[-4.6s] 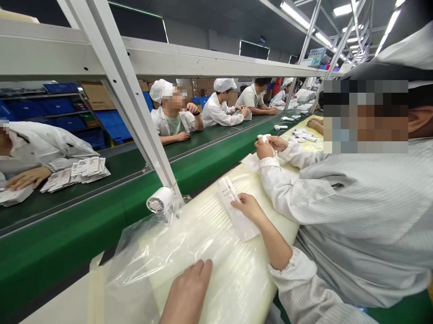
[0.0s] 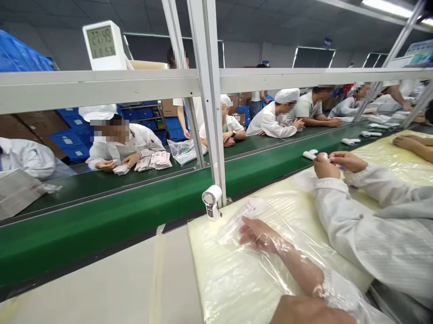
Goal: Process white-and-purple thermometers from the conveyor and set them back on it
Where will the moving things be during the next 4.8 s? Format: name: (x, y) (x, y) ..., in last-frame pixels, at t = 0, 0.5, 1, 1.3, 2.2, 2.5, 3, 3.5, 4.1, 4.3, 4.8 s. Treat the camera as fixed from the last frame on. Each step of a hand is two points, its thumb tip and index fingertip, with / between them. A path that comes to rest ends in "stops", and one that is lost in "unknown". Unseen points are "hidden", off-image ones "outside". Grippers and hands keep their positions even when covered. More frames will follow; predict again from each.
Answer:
stack of white printed sleeves: hidden (254, 216) (267, 230) (267, 231) (150, 233) outside (205, 313) (208, 315) stops
large clear plastic bag: hidden (289, 267) (317, 293) (290, 283) (148, 285) outside (203, 319) (199, 321) (197, 285) (203, 298) (206, 308)

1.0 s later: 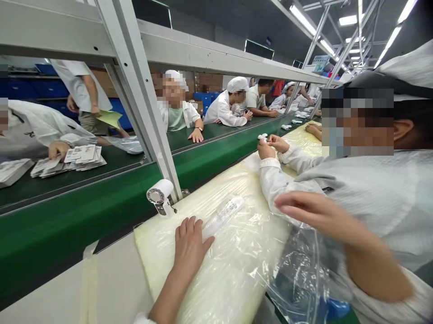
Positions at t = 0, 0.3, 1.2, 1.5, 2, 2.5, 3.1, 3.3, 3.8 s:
stack of white printed sleeves: (222, 217) (220, 218) (29, 282) hidden outside outside stops
large clear plastic bag: (260, 257) (240, 259) outside hidden outside outside (146, 303) (154, 314) (158, 323)
left hand: (208, 233)/(204, 225) (203, 232)/(196, 228) outside unknown
right hand: (271, 191)/(270, 190) (232, 205)/(238, 205) (97, 263)/(111, 230) unknown

